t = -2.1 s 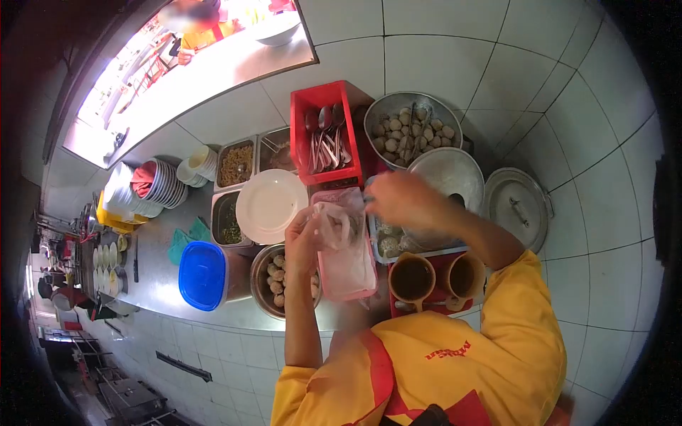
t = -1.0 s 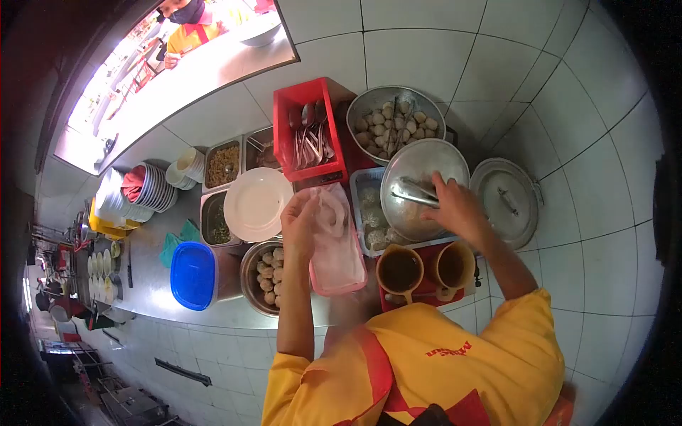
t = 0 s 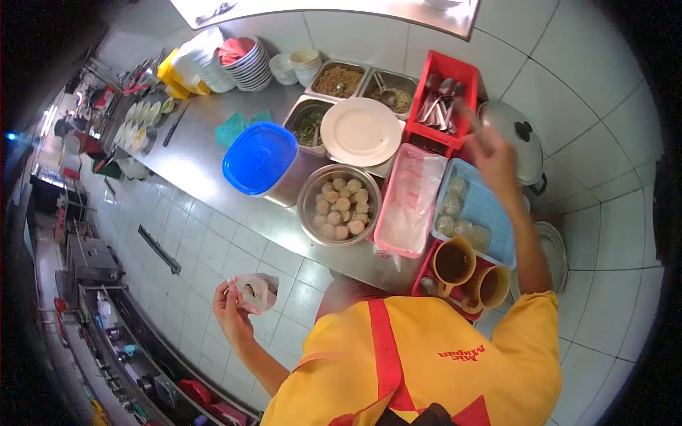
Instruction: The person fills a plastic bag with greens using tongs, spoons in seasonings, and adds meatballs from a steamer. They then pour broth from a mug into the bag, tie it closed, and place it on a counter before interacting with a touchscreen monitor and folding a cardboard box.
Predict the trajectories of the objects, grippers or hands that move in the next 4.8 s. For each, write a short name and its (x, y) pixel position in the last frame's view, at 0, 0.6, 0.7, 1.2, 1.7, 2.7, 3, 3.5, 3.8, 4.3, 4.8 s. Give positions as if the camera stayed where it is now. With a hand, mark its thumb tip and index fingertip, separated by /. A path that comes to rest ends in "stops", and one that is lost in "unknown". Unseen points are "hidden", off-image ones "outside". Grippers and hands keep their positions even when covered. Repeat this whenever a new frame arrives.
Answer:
clear plastic bag: (255, 293) (273, 253) (269, 251) (263, 259) (350, 300) (491, 305) (489, 306) (485, 301) (489, 301) (485, 296) (502, 306)
metal tongs: (467, 115) (392, 151) (380, 157) (328, 185) (339, 200) stops
white plate: (360, 132) (357, 155) (345, 179) (336, 204) stops
yellow plastic mug: (491, 288) (491, 288) (491, 288) (491, 288) (491, 290) (509, 329) (502, 321) (502, 316) (502, 309) (500, 304) (508, 312)
left hand: (232, 281)/(233, 276) (250, 244)/(253, 239) (250, 237)/(254, 233) (262, 244)/(268, 245) (352, 284)/(358, 282) (496, 287)/(498, 286) (498, 292)/(498, 288) (494, 290)/(495, 287) (498, 291)/(498, 288) (493, 279)/(493, 276) (480, 276)/(483, 274)
right hand: (468, 138)/(477, 129) (349, 191)/(351, 186) (338, 220)/(340, 213) (325, 204)/(346, 191) (480, 314)/(490, 320) (523, 358)/(524, 357) (520, 346)/(523, 349) (520, 336)/(524, 337) (522, 328)/(526, 331) (513, 316)/(523, 318) (503, 315)/(509, 306)

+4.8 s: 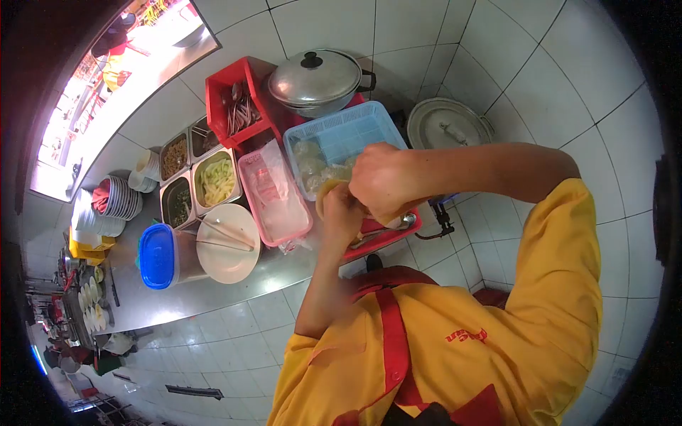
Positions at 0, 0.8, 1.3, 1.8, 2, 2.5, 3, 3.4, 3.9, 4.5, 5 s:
clear plastic bag: (398, 197) (428, 183) (320, 224) (294, 265) (286, 265) (289, 263) (289, 260) (286, 267) (283, 270) (281, 269) (280, 264)
yellow plastic mug: (426, 196) (455, 194) (391, 187) stops
yellow plastic mug: (328, 194) (328, 194) (328, 194) (328, 194) (328, 194) (328, 194) (347, 211) (325, 251) (305, 261) (303, 259) (334, 235)
left hand: (364, 194)/(365, 190) (402, 157)/(406, 154) (272, 200)/(276, 192) (267, 260)/(269, 260) (263, 265)/(263, 262) (266, 262)/(269, 265) (265, 258)/(268, 262) (266, 260)/(270, 262) (269, 263)/(271, 262) (267, 262)/(268, 260) (254, 257)/(257, 261)
right hand: (393, 204)/(393, 192) (474, 205)/(468, 212) (406, 209)/(407, 204) (306, 249)/(305, 244) (301, 243)/(298, 238) (321, 240)/(325, 230) (366, 229)/(367, 223) (360, 251)/(363, 241) (332, 256)/(341, 250) (326, 258)/(340, 253) (359, 246)/(361, 243)

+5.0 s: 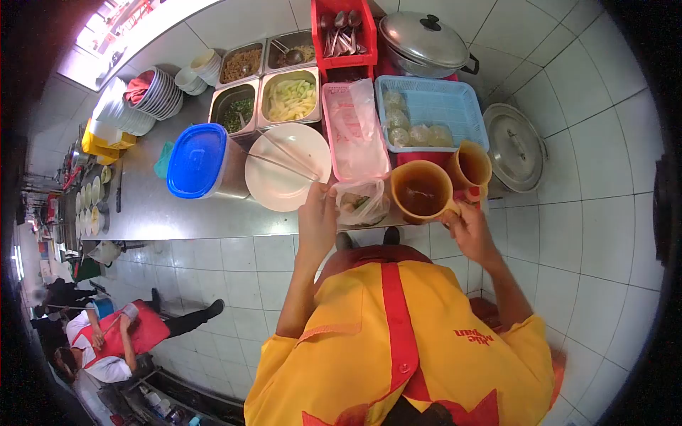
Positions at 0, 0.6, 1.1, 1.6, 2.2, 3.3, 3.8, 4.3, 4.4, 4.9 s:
clear plastic bag: (360, 203) (359, 205) (356, 214) (362, 219) (371, 214) (370, 223) (367, 215) (372, 210) stops
yellow plastic mug: (421, 192) (431, 171) stops
left hand: (333, 187)/(333, 193) (337, 197)/(334, 204) (330, 214)/(331, 204) (357, 209)/(357, 200) (376, 207)/(381, 191) (366, 209)/(384, 198) (367, 207)/(376, 197) (368, 204)/(370, 197) (366, 202)/(368, 196) (367, 196)/(367, 191)
right hand: (446, 210)/(444, 208) (392, 206)/(393, 190) (390, 204)/(393, 196) (366, 203)/(361, 196) (378, 205)/(373, 198) (377, 213)/(368, 199) (373, 201)/(368, 206) (381, 210)/(387, 213) (374, 201)/(372, 206) (382, 197)/(382, 195)

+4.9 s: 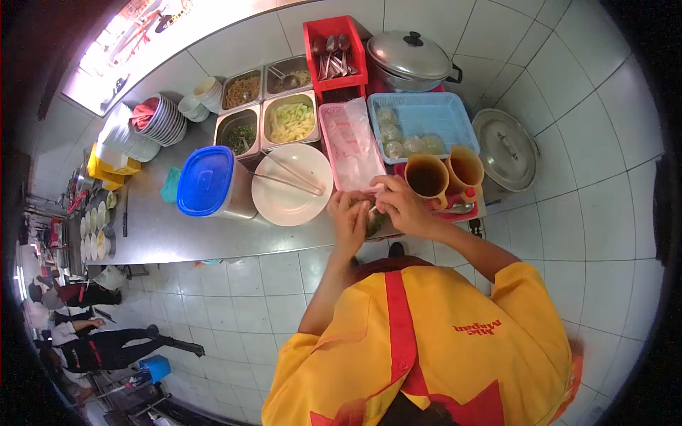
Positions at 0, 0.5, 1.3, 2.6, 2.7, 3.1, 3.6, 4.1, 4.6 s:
clear plastic bag: (372, 217) (374, 221) (390, 219) stops
left hand: (369, 206)/(368, 201) (368, 211)/(377, 202) (387, 201)/(382, 199) (382, 214)/(380, 205) (381, 213)/(380, 204) (380, 209)/(382, 203) (378, 209)/(383, 198) (384, 210)/(388, 202) (386, 212)/(387, 201)
right hand: (383, 204)/(382, 202) (381, 192)/(380, 190) (391, 197)/(397, 201) (398, 206)/(402, 213) (397, 205)/(397, 205) (391, 210)/(389, 200) (393, 209)/(394, 202) stops

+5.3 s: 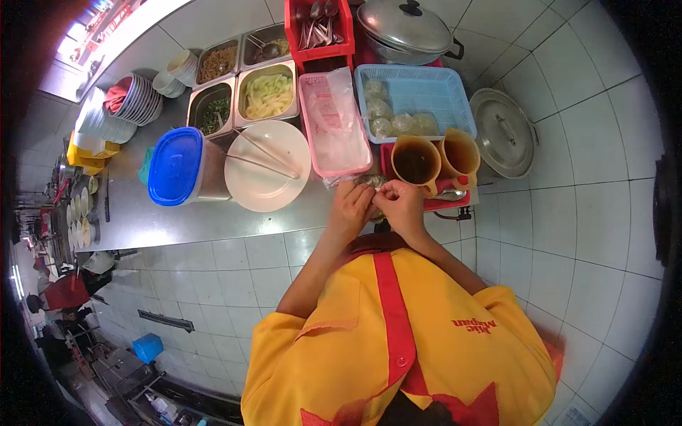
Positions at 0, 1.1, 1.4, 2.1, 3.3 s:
clear plastic bag: (377, 209) (373, 205) (375, 207) (375, 207) outside
left hand: (375, 203)/(374, 187) (370, 196)/(369, 185) (374, 199)/(372, 187) (375, 197)/(370, 178) (151, 229)/(155, 226)
right hand: (376, 191)/(381, 191) (377, 193)/(377, 185) (378, 189)/(379, 187) (377, 190)/(378, 190) outside

